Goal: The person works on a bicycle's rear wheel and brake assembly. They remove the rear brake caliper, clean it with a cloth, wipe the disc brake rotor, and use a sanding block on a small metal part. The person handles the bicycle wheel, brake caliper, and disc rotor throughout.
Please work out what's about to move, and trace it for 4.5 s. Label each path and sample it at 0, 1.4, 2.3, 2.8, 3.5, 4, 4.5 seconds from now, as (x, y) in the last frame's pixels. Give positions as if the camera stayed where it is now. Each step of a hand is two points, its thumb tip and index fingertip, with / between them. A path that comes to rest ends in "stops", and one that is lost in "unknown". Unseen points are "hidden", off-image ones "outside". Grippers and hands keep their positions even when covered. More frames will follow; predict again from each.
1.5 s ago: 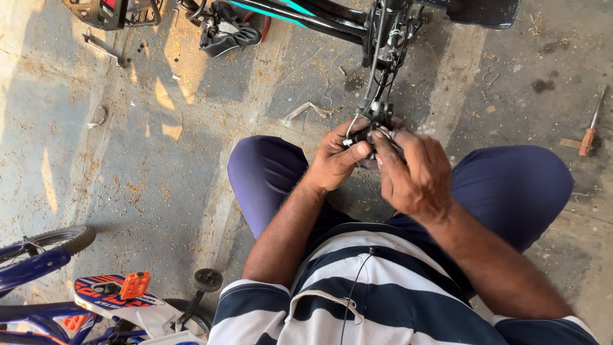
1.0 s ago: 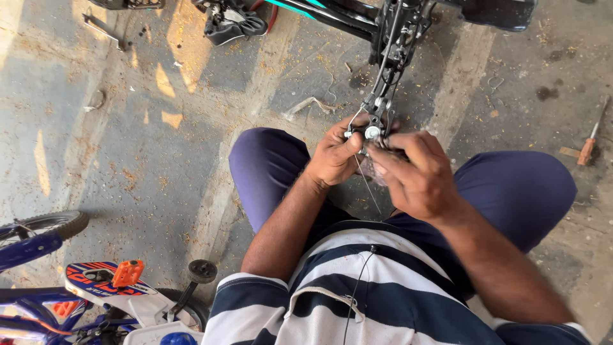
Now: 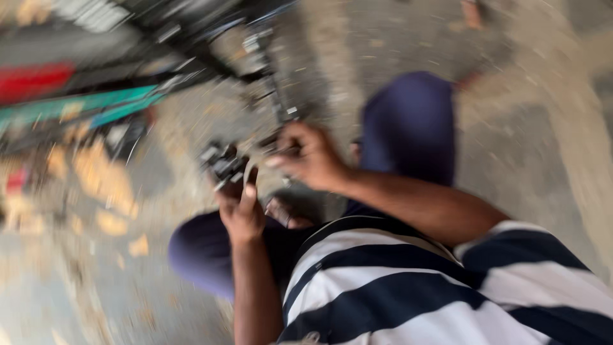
black disc brake caliper: (225, 165) (236, 152) stops
patterned brownish-purple rag: hidden (292, 192) (292, 194) (301, 204) (317, 152) (314, 170) (315, 169)
small metal brake pad: hidden (415, 142) (415, 142) (413, 140) (328, 142) (307, 153) (306, 152)
left hand: (255, 188)/(222, 161) (286, 203)/(281, 195) (286, 202)/(275, 192) (287, 216)/(283, 193) (322, 158)/(311, 142) (283, 159)/(293, 149) (298, 153)/(303, 146)
right hand: (271, 160)/(285, 149) (415, 145)/(418, 142) (418, 141)/(420, 136) (410, 140)/(414, 136) (331, 142)/(332, 135) (318, 150)/(318, 144) (315, 150)/(317, 146)

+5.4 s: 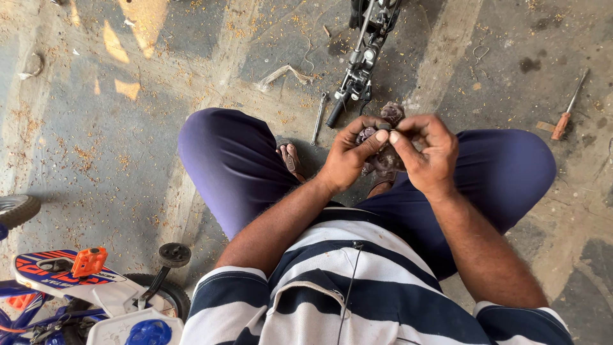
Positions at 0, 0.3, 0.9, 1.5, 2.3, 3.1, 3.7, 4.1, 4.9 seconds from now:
patterned brownish-purple rag: (383, 144) (395, 146) (388, 154) (504, 47) outside outside hidden hidden outside
small metal brake pad: (387, 129) (374, 129) (363, 146) outside hidden hidden hidden hidden hidden
left hand: (383, 136)/(387, 130) (373, 138)/(377, 130) (381, 151)/(381, 143) (349, 101)/(363, 90) unknown
right hand: (395, 131)/(405, 122) (411, 128)/(415, 115) (391, 142)/(399, 139) (519, 30)/outside outside outside unknown

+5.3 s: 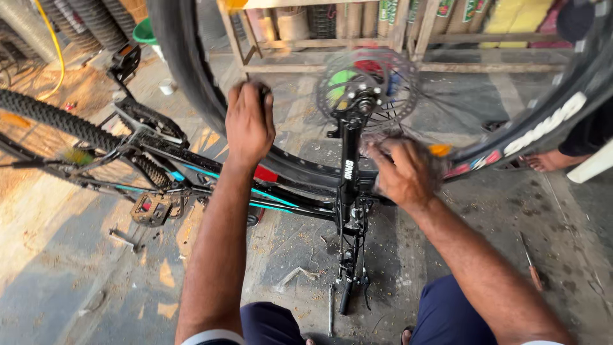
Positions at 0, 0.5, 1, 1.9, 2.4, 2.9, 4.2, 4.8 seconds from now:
patterned brownish-purple rag: (412, 158) (406, 109) (404, 115) (407, 87) (410, 108) (398, 163) (467, 143) (417, 167)
small metal brake pad: (265, 92) (279, 120) (278, 23) (267, 56) (276, 38) (276, 47) (280, 54) (275, 66)
left hand: (268, 96)/(264, 91) (283, 122)/(278, 118) (273, 25)/(270, 10) (270, 60)/(264, 51) (277, 44)/(269, 31) (276, 51)/(268, 41) (281, 58)/(274, 49) (277, 72)/(271, 63)
right hand: (379, 150)/(373, 140) (401, 88)/(413, 81) (400, 95)/(412, 88) (393, 80)/(403, 81) (395, 88)/(409, 90) (406, 152)/(406, 151) (397, 106)/(392, 83) (426, 112)/(422, 107)

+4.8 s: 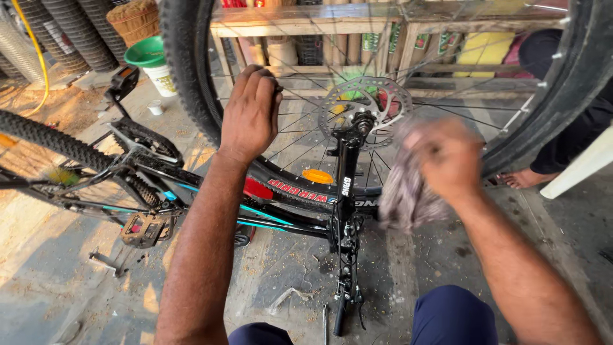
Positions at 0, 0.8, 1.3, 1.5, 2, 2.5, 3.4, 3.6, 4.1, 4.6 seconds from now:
patterned brownish-purple rag: (410, 182) (390, 142) (390, 153) (389, 130) (389, 137) (386, 156) (393, 132) (390, 154) (386, 162) (394, 147)
small metal brake pad: (278, 89) (270, 100) (285, 148) (272, 128) (277, 145) (281, 159) (278, 251) (277, 249) (281, 252) (290, 233)
left hand: (279, 95)/(274, 86) (275, 105)/(269, 96) (287, 149)/(282, 144) (278, 130)/(273, 127) (271, 64)/(267, 52) (285, 165)/(278, 153) (282, 247)/(279, 247) (283, 246)/(279, 247) (286, 249)/(282, 248) (270, 142)/(263, 135)
right hand: (416, 132)/(413, 127) (393, 97)/(403, 87) (397, 114)/(406, 112) (398, 97)/(403, 92) (403, 100)/(411, 97) (396, 120)/(402, 120) (400, 105)/(408, 105) (397, 121)/(405, 119) (397, 128)/(403, 123) (402, 117)/(408, 123)

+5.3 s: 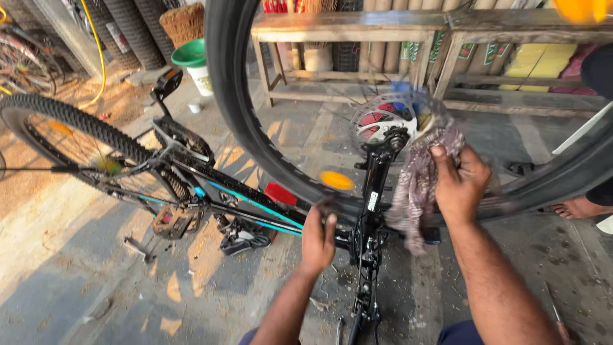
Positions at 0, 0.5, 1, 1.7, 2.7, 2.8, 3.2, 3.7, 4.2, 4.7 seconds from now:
patterned brownish-purple rag: (421, 172) (443, 175) (439, 228) (386, 339) (407, 343) (407, 342) (413, 338) (408, 338) outside outside
small metal brake pad: (328, 211) (311, 268) (335, 287) hidden (388, 328) (388, 327) (385, 333) (389, 341) (398, 340) (396, 340)
bicycle wheel with disc rotor: (396, 129) (374, 204) stops
left hand: (333, 215)/(329, 201) (313, 269)/(314, 270) (338, 299)/(331, 277) (366, 342)/(374, 312) (391, 344)/(386, 317) (391, 343)/(387, 318) outside/(383, 323) outside/(383, 315) outside/(390, 330) (392, 344)/(384, 323)
right hand: (434, 146)/(437, 146) (459, 140)/(472, 145) (425, 187)/(432, 184) (380, 333)/(389, 311) (396, 331)/(407, 321) (394, 331)/(407, 324) (409, 323)/(422, 314) (410, 339)/(407, 326) (424, 329)/(419, 325) (405, 344)/(406, 336)

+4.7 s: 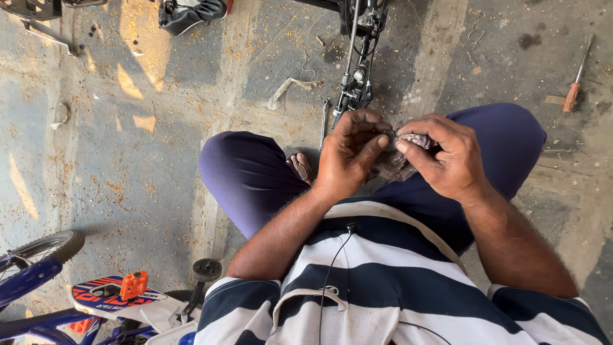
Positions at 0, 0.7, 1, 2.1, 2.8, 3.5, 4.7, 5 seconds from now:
patterned brownish-purple rag: (406, 151) (402, 162) (414, 146) (394, 149) (383, 115) (381, 146) stops
small metal brake pad: (389, 135) (399, 147) (396, 136) (383, 137) (401, 145) (528, 142) (458, 174) (458, 174)
small black caliper piece: hidden hidden hidden hidden (504, 156) (504, 156) (482, 174) hidden
left hand: (383, 140)/(378, 117) (389, 143)/(386, 135) (389, 139)/(385, 133) (382, 147)/(379, 123) (376, 140)/(376, 128) (357, 124)/(371, 124) (372, 138)/(373, 133) (372, 138)/(368, 133)
right hand: (401, 142)/(404, 132) (402, 145)/(405, 138) (406, 142)/(411, 135) (396, 136)/(399, 119) (400, 157)/(411, 135) (516, 145)/(533, 138) (475, 172)/(484, 166) (470, 167)/(473, 153)

